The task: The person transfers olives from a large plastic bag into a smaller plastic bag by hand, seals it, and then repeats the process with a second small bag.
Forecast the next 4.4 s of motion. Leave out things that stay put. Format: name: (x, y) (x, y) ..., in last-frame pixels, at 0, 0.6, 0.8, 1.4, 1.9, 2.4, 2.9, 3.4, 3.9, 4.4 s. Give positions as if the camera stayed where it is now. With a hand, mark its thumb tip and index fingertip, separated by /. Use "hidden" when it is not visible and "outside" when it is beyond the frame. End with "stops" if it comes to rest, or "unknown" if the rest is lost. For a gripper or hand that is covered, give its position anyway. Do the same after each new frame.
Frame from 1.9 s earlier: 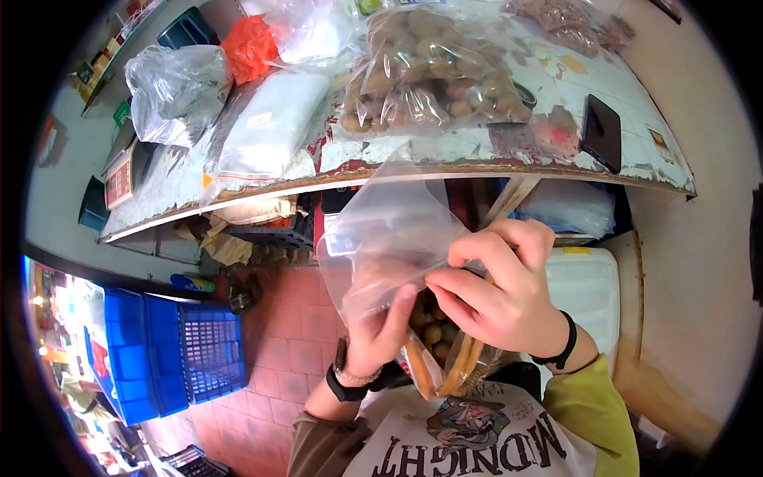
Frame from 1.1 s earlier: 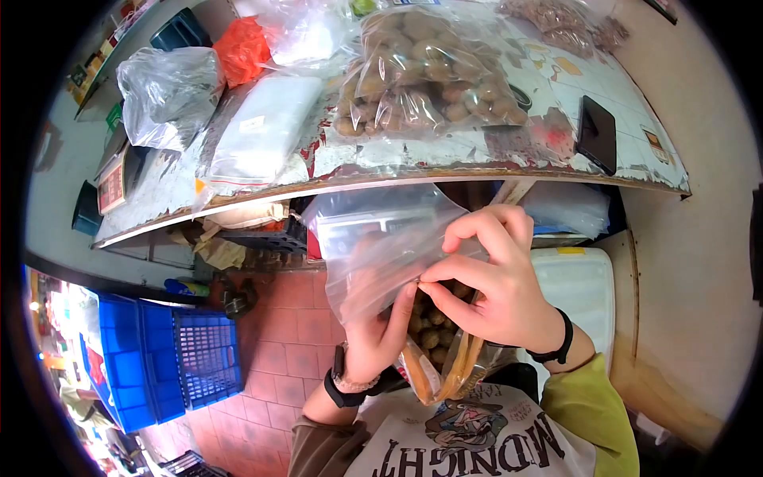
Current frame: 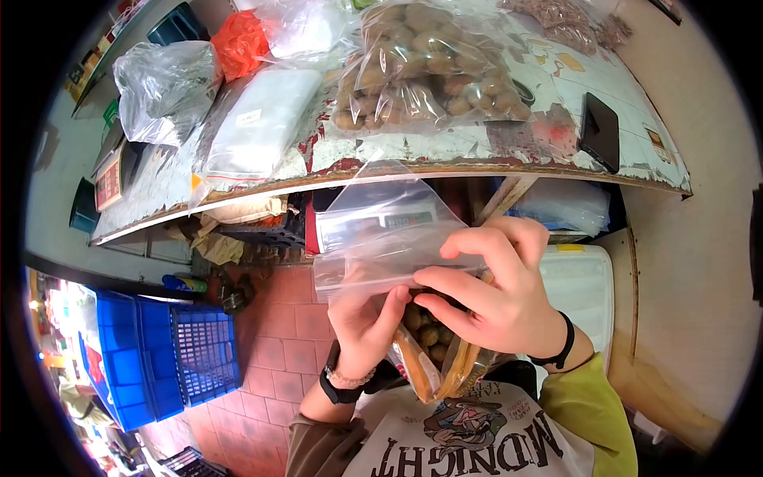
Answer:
small clear zip bag: (387, 236) (392, 239) (400, 236) (401, 234) (402, 236) (401, 240) (396, 256) (410, 266) (416, 263) (631, 178)
left hand: (403, 287)/(405, 271) (413, 289)/(412, 283) (423, 291)/(425, 282) (422, 291)/(430, 283) (423, 309)/(429, 301) (417, 300)/(418, 289) (380, 280)/(329, 270) (354, 291)/(316, 279) (378, 298)/(326, 276) (416, 285)/(408, 275)
right hand: (437, 293)/(431, 278) (442, 291)/(442, 281) (447, 286)/(449, 280) (446, 287)/(444, 282) (443, 299)/(461, 297) (444, 293)/(440, 284) (432, 295)/(421, 290) (473, 278)/(463, 267) (499, 268)/(499, 253) (680, 191)/(682, 210)

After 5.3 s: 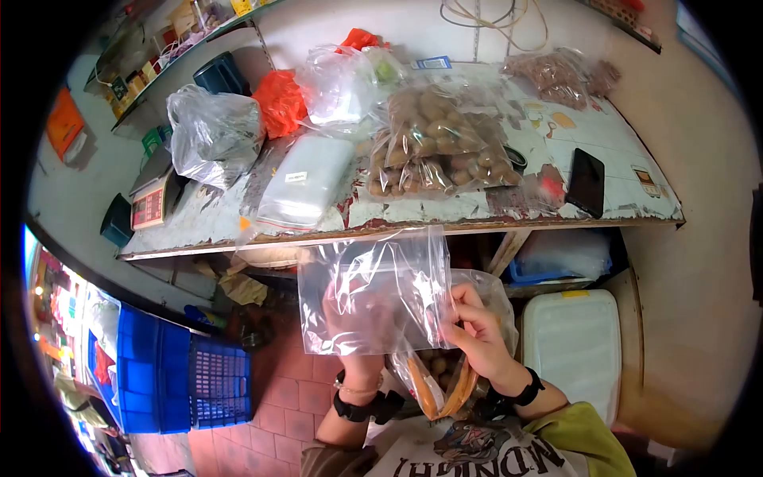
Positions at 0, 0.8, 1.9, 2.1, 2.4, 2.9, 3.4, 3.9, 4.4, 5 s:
small clear zip bag: (376, 292) (375, 321) (406, 384) (404, 392) (393, 386) (381, 355) (399, 357) (399, 359) (385, 351) (358, 348)
large open plastic bag of olives with orange stripe: (444, 352) (444, 352) (444, 352) (444, 352) (444, 352) (444, 352) (444, 352) (444, 352) (444, 352) (425, 344)
left hand: (376, 303)/(368, 286) (429, 363)/(390, 285) (388, 354)/(394, 347) (391, 356)/(401, 355) (395, 355)/(406, 354) (393, 399)/(384, 373) (444, 393)/(385, 334) (440, 392)/(384, 330) (393, 397)/(385, 390) (387, 381)/(386, 372)
right hand: (437, 329)/(440, 329) (417, 359)/(431, 350) (448, 389)/(420, 330) (450, 401)/(416, 360) (428, 391)/(412, 380) (422, 374)/(413, 380) (424, 374)/(415, 377) (421, 383)/(409, 376) (426, 364)/(410, 358) (414, 356)/(400, 330)

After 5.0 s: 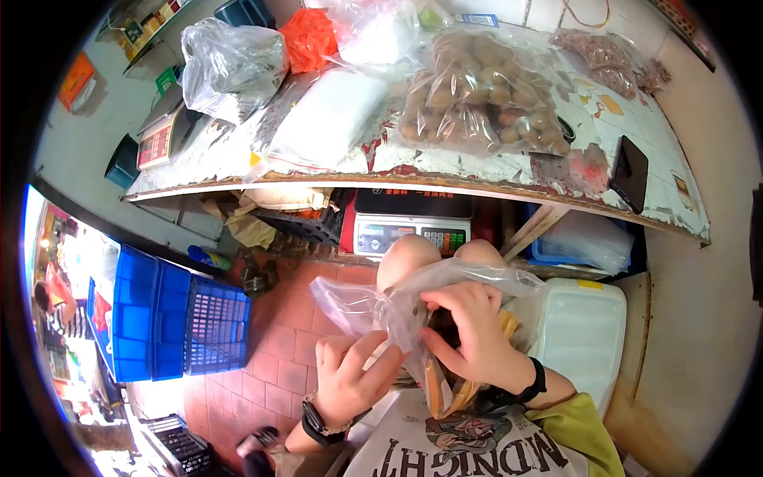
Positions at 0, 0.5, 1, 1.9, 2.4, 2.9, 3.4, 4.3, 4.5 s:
small clear zip bag: (367, 312) (336, 311) (344, 340) (427, 376) (423, 395) (454, 399) (468, 389) (393, 353) (396, 353)
large open plastic bag of olives with orange stripe: (459, 328) (455, 311) (460, 316) (465, 301) (462, 303) (478, 294) (524, 289) (457, 269) (442, 255)
left hand: (394, 353)/(396, 344) (351, 348)/(346, 340) (352, 388)/(333, 365) (428, 436)/(441, 431) (429, 376)/(426, 366) (467, 375)/(464, 368) (499, 346)/(499, 350) (384, 273)/(389, 279) (355, 276)/(366, 277)
right hand: (429, 330)/(419, 298) (443, 302)/(436, 258) (477, 346)/(445, 271) (485, 324)/(439, 244) (474, 312)/(448, 255) (480, 318)/(477, 262) (513, 296)/(530, 247) (495, 276)/(497, 257) (504, 239)/(504, 221)

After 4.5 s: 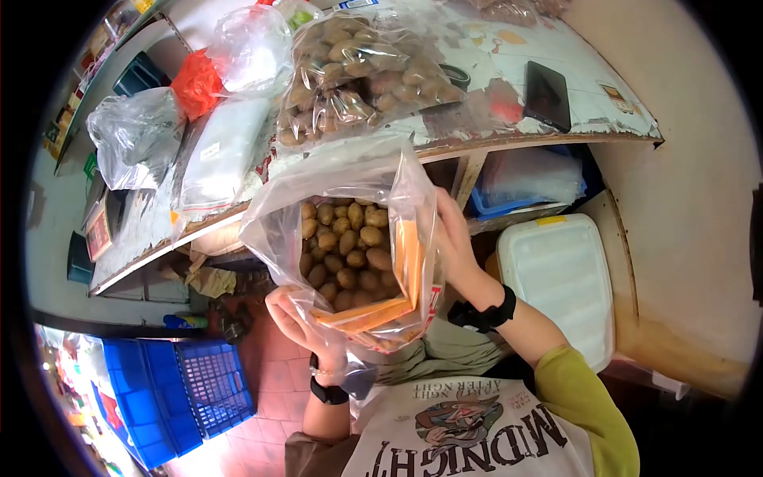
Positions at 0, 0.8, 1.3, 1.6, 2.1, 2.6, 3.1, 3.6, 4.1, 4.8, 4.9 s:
small clear zip bag: (348, 358) (406, 287) (338, 322) (311, 349) (416, 350) (402, 350) (431, 337) (433, 331) (430, 324) (421, 324) (421, 323)
large open plastic bag of olives with orange stripe: (346, 248) (405, 221) (379, 220) (382, 234) (381, 234) (391, 220) (382, 224) (379, 228) stops
left hand: (281, 296)/(295, 292) (371, 249)/(374, 241) (327, 292)/(321, 286) (348, 372)/(333, 365) (412, 373)/(425, 366) (392, 302)/(389, 299) (405, 341)/(407, 334) (399, 336)/(402, 331) (394, 323)/(398, 319) stops
right hand: (420, 208)/(417, 190) (461, 212)/(450, 208) (488, 208)/(495, 183) (392, 229)/(379, 209) (380, 218)/(373, 196) (467, 330)/(464, 324) (413, 242)/(380, 186) (401, 249)/(352, 201) (395, 226)/(361, 211) (373, 192)/(364, 199) (372, 186)/(363, 194)

